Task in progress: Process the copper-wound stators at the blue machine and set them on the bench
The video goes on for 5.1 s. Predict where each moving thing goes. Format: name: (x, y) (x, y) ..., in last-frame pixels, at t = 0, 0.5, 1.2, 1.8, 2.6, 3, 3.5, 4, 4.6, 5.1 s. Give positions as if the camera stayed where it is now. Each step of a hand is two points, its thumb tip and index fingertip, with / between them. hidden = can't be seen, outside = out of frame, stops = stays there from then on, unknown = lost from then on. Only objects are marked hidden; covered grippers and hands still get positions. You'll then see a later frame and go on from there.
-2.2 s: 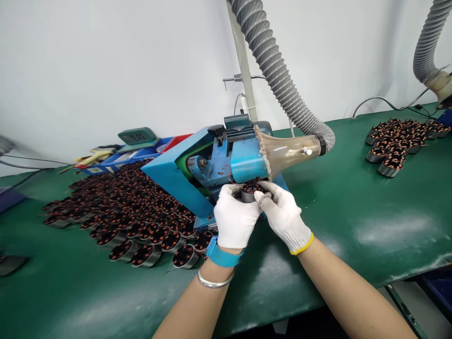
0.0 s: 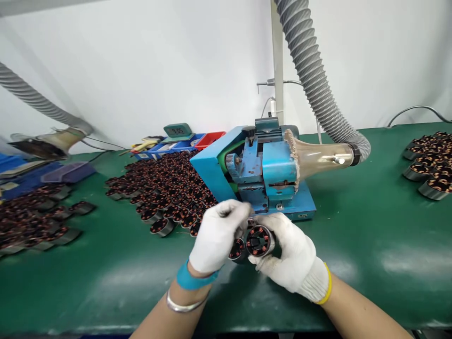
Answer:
copper-wound stator: (258, 241) (281, 205) (285, 197) (275, 222) (266, 215) (276, 201) (276, 195) (275, 193) (273, 207) (267, 199)
left hand: (246, 199)/(240, 216) (285, 225)/(278, 197) (287, 213)/(279, 190) (267, 236)/(275, 205) (279, 224)/(264, 201) (293, 212)/(278, 193) (294, 202)/(278, 189) (291, 200)/(276, 191) (292, 216)/(273, 197) (285, 201)/(269, 193)
right hand: (255, 256)/(253, 222) (270, 211)/(279, 193) (273, 202)/(282, 188) (264, 237)/(268, 206) (290, 202)/(289, 201) (276, 210)/(280, 195) (283, 199)/(281, 189) (284, 197)/(282, 187) (279, 216)/(278, 196) (279, 196)/(271, 186)

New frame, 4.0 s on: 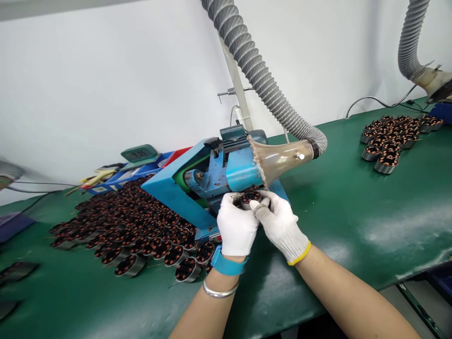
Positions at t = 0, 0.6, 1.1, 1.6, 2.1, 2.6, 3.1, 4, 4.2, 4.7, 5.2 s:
copper-wound stator: (250, 199) (250, 213) (244, 206) (245, 204) (247, 215) (123, 324) (38, 264) stops
copper-wound stator: (130, 265) (130, 265) (130, 265) (130, 265) (130, 265) (130, 265) (124, 268) (248, 211) (247, 201) (247, 203) (246, 222)
left hand: (263, 202)/(247, 197) (263, 218)/(243, 204) (254, 205)/(239, 201) (255, 204)/(239, 202) (257, 219)/(237, 206) (123, 315)/(100, 315) (147, 266)/(130, 265) (258, 220)/(247, 203) (255, 211)/(246, 199) (255, 210)/(248, 198) (256, 235)/(247, 212)
right hand: (253, 202)/(252, 192) (249, 221)/(247, 202) (246, 202)/(239, 194) (249, 200)/(243, 192) (247, 221)/(243, 202) (237, 249)/(238, 227) (235, 247)/(236, 232) (242, 217)/(248, 197) (241, 207)/(244, 194) (242, 204)/(244, 195) (245, 234)/(240, 206)

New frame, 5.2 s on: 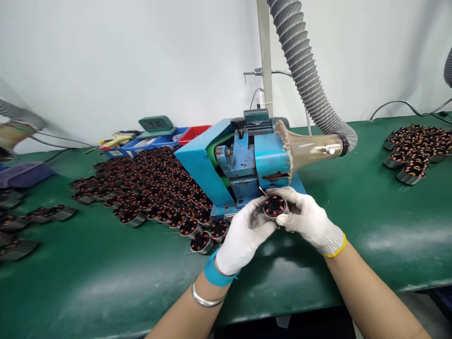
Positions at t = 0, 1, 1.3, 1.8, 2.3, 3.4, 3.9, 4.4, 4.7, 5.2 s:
copper-wound stator: (275, 207) (275, 189) (277, 187) (275, 186) (267, 188) (236, 236) (103, 298) hidden hidden hidden
copper-wound stator: (201, 243) (201, 243) (201, 243) (201, 243) (201, 243) (201, 243) (201, 243) (201, 243) (201, 242) (244, 227)
left hand: (281, 222)/(270, 198) (285, 193)/(273, 186) (286, 190)/(275, 186) (285, 192)/(276, 186) (281, 191)/(265, 188) (258, 241)/(241, 216) (135, 286)/(144, 265) (191, 267)/(179, 244) (209, 248)/(200, 234) (260, 226)/(242, 199)
right hand: (271, 219)/(266, 191) (278, 187)/(277, 182) (281, 184)/(277, 181) (283, 187)/(280, 181) (276, 186)/(272, 181) (254, 255)/(256, 215) unknown

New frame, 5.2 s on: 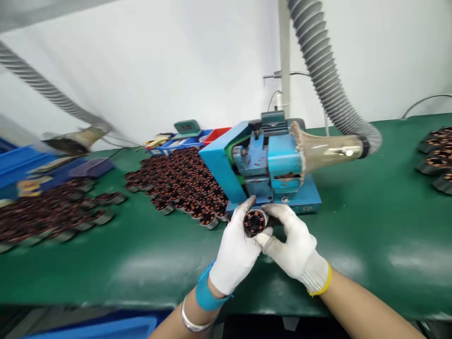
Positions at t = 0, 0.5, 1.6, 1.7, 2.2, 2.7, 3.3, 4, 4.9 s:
copper-wound stator: (255, 223) (279, 196) (286, 189) (287, 190) (290, 210) (280, 194) (286, 190) (278, 207) (270, 205)
left hand: (271, 225)/(255, 197) (291, 205)/(276, 184) (290, 198)/(281, 184) (290, 200)/(282, 186) (296, 219)/(285, 198) (285, 202)/(274, 187) (291, 200)/(280, 183) (290, 212)/(274, 197) (274, 215)/(273, 192)
right hand: (261, 236)/(260, 210) (277, 210)/(280, 186) (275, 195)/(280, 182) (278, 196)/(282, 183) (297, 193)/(295, 196) (274, 202)/(278, 189) (280, 197)/(284, 184) (297, 196)/(292, 198) (304, 198)/(306, 178)

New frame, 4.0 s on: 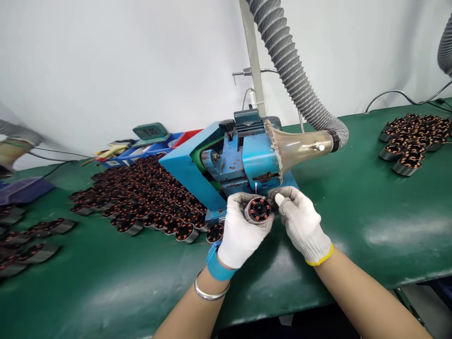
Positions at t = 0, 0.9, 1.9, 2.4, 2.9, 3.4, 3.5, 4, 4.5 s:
copper-wound stator: (258, 210) (250, 208) (260, 204) (265, 188) (266, 187) (272, 213) (273, 211) (262, 199) (262, 189)
left hand: (271, 213)/(254, 199) (255, 218)/(252, 195) (272, 213)/(259, 192) (277, 194)/(265, 183) (278, 189)/(264, 184) (283, 220)/(267, 202) (282, 220)/(265, 202) (273, 207)/(255, 190) (267, 195)/(255, 186)
right hand: (276, 196)/(272, 198) (282, 198)/(282, 177) (257, 215)/(267, 190) (269, 191)/(269, 180) (271, 187)/(271, 178) (279, 193)/(277, 201) (287, 187)/(285, 198) (250, 218)/(259, 188) (252, 195)/(255, 187)

